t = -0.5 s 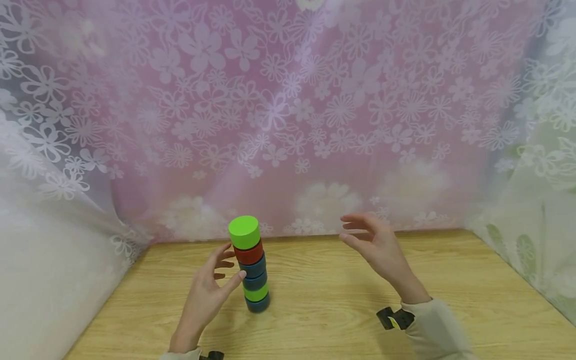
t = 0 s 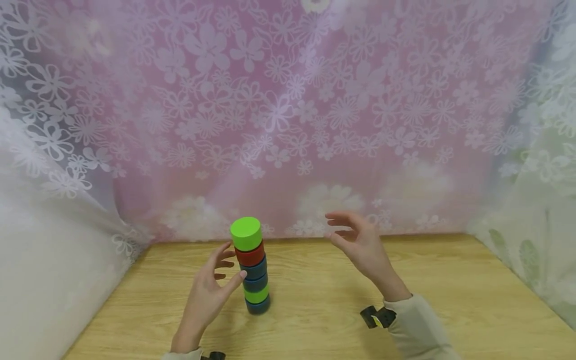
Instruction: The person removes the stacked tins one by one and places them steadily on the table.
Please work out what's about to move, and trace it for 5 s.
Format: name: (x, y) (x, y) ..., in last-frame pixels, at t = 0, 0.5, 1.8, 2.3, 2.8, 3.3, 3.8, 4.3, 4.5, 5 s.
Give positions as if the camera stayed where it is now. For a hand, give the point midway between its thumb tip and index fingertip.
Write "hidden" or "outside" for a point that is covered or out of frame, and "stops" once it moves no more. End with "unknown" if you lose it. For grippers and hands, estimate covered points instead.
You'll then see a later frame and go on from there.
lime green round tin: (247, 233) (247, 233) (247, 233) (247, 233) (245, 232) (250, 229) (263, 227) (274, 229) (278, 232) (286, 236)
left hand: (246, 254) (251, 254) (257, 251) stops
right hand: (332, 224) (321, 224) (273, 228) (259, 228) (250, 231) (254, 230) (266, 228) (278, 231) (281, 233) (291, 239)

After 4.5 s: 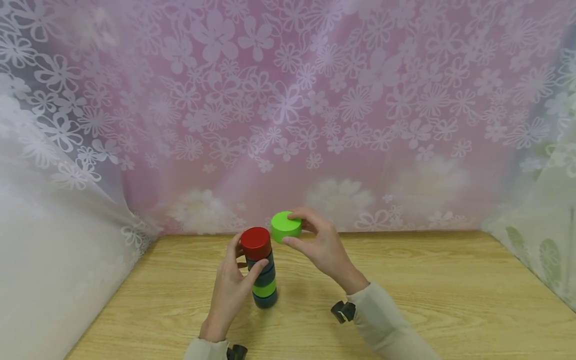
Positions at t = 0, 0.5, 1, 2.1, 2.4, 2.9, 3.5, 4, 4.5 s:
lime green round tin: (286, 227) (295, 231) (303, 236) (315, 247) (319, 252) (322, 256) (327, 263) (328, 267) (326, 279)
right hand: (290, 229) (299, 234) (306, 239) (320, 250) (323, 253) (326, 258) (331, 268) (332, 272) (330, 282)

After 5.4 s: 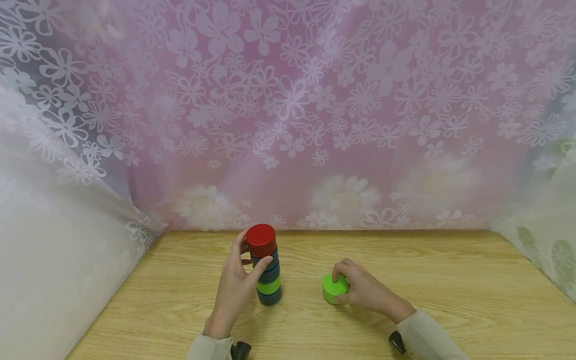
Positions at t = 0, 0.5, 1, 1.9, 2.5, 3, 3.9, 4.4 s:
left hand: (269, 242) (269, 243) (270, 246) (273, 252) stops
right hand: (339, 293) (329, 268) (314, 253) (296, 236) (281, 236) (273, 238) stops

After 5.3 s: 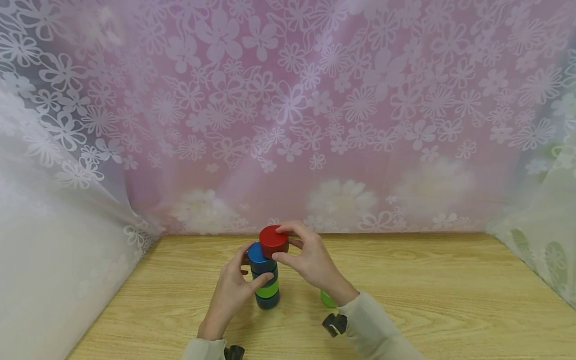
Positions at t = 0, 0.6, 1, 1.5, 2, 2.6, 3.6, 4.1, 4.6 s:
red round tin: (274, 241) (282, 242) (286, 242) (292, 244) (301, 247) (310, 251) (325, 256) (334, 258) (341, 262)
right hand: (280, 242) (288, 243) (292, 244) (297, 246) (306, 249) (316, 253) (331, 258) (338, 260) (344, 264)

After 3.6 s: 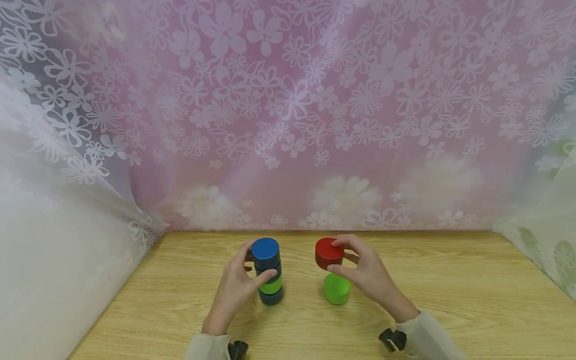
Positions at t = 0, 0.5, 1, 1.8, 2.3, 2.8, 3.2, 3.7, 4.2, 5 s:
red round tin: (328, 253) (338, 255) (345, 259) (352, 263) (357, 267) (360, 270) (363, 274) (365, 279) (363, 285) (364, 289)
right hand: (334, 256) (342, 258) (348, 262) (357, 266) (362, 270) (366, 275) (370, 279) (370, 284) (370, 292) (371, 296)

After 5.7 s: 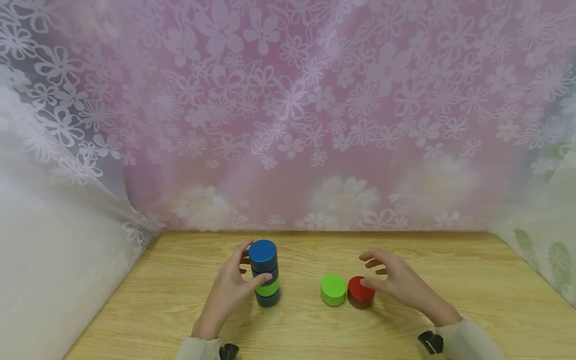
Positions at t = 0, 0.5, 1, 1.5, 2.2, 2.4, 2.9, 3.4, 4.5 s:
left hand: (269, 256) (268, 260) (266, 267) (268, 270) stops
right hand: (364, 269) (353, 257) (339, 251) (319, 246) (289, 252) (281, 253) (271, 254) stops

